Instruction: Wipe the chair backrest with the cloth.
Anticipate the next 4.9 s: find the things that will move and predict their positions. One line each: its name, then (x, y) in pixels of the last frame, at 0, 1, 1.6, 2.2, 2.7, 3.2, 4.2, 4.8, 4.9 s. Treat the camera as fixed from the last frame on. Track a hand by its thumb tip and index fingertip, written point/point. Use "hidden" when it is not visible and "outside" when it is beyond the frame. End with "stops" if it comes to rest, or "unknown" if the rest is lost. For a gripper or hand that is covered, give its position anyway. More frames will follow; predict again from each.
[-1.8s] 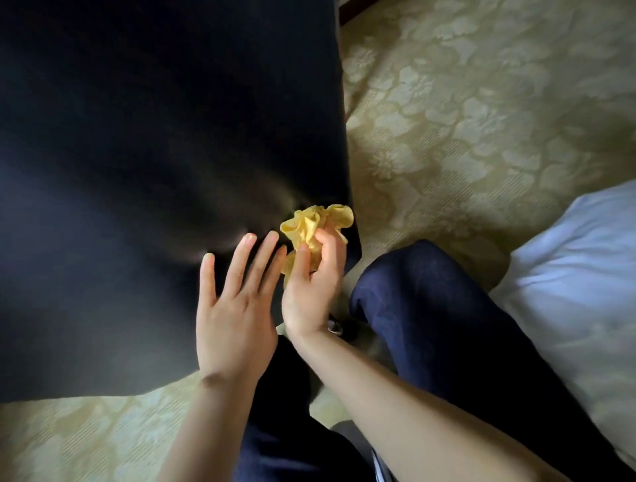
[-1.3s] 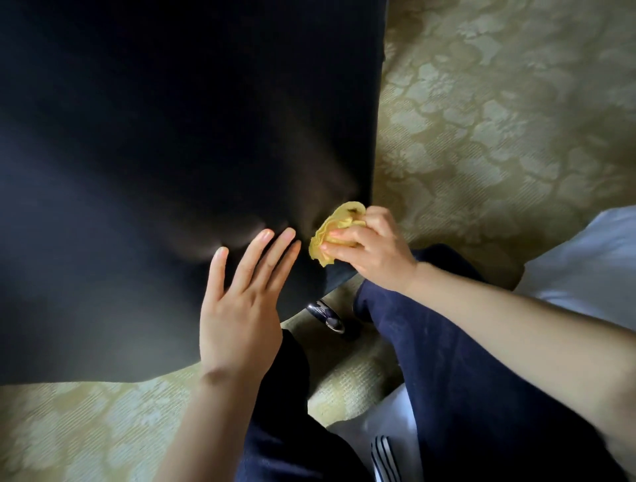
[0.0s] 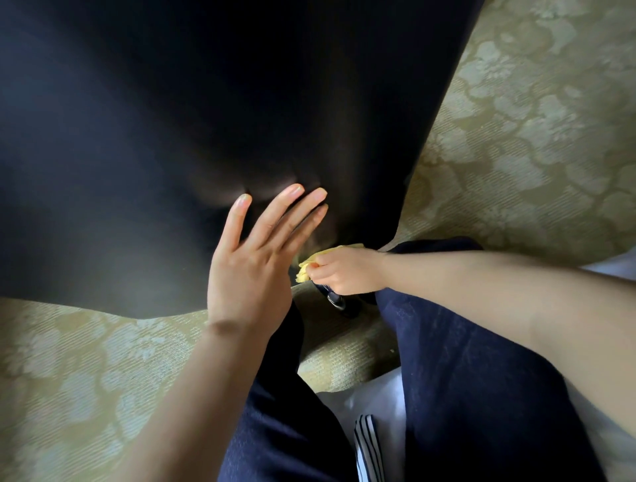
yellow cloth: (316, 262) (367, 219) (323, 272) (366, 199) outside hidden hidden hidden hidden
left hand: (279, 248)/(318, 196) (275, 252)/(318, 195) (281, 250)/(327, 197) (312, 269)/(328, 200) (233, 275)/(252, 190) unknown
right hand: (345, 263)/(348, 267) (387, 237)/(387, 242) (354, 276)/(371, 282) (384, 202)/(394, 210) (294, 11)/(226, 9) unknown

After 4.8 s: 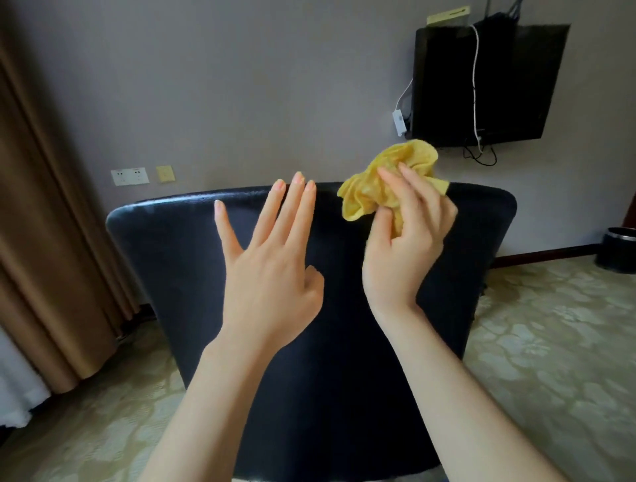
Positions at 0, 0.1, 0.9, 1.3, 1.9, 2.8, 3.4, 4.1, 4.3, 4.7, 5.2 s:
yellow cloth: (391, 181) (342, 184) (294, 331) (239, 236) (158, 328) (165, 242) (150, 293) (218, 406) (225, 454) (268, 422) (282, 299)
left hand: (304, 267)/(304, 186) (273, 268)/(266, 187) (140, 272)/(144, 186) (113, 262)/(163, 186) (96, 301)/(128, 225) (122, 336)/(139, 248) (122, 364)/(119, 291) (148, 414)/(156, 344) (147, 421)/(158, 352) (188, 393)/(183, 332) (207, 338)/(194, 266)
right hand: (389, 199)/(386, 167) (358, 199)/(335, 172) (297, 336)/(298, 343) (233, 242)/(223, 242) (171, 347)/(170, 350) (173, 248)/(159, 236) (172, 313)/(175, 317) (206, 436)/(219, 435) (238, 456)/(245, 452) (291, 421)/(287, 430) (297, 306)/(284, 315)

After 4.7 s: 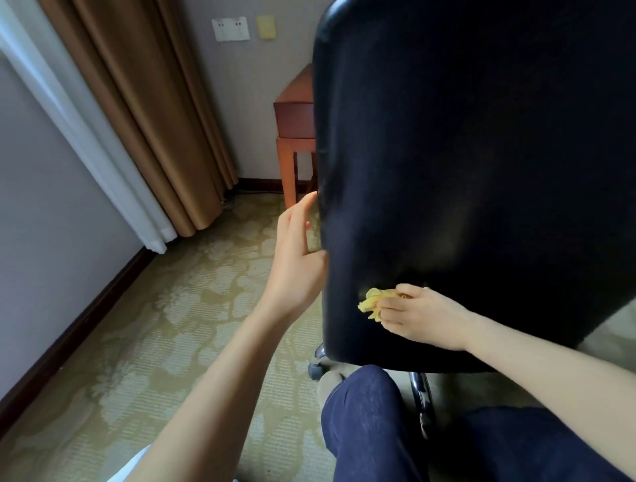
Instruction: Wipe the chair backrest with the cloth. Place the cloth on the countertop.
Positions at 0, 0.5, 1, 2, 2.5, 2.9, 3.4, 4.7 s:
yellow cloth: (379, 302) (495, 163) hidden outside outside outside outside outside
left hand: (323, 253)/(322, 188) (396, 187)/(403, 63) outside outside outside outside outside outside
right hand: (404, 309)/(397, 315) (510, 174)/(471, 188) unknown

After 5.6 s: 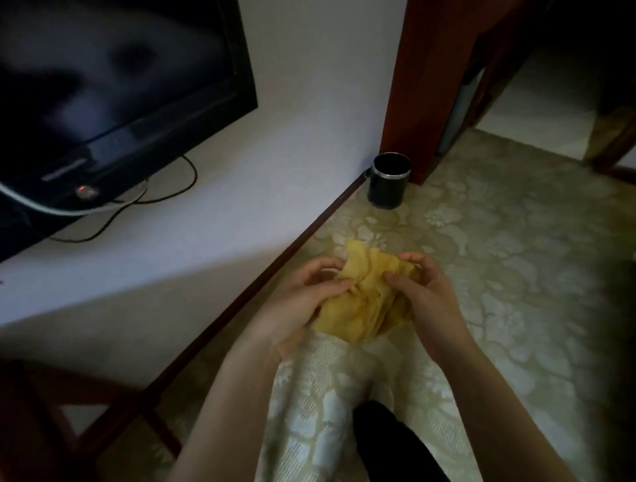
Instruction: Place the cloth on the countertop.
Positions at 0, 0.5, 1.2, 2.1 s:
yellow cloth: (364, 293) (411, 127) (454, 12) outside
left hand: (357, 286)/(357, 270) (405, 116)/(408, 109) outside outside
right hand: (382, 276)/(390, 259) (431, 139)/(423, 151) (461, 9)/(450, 22) outside

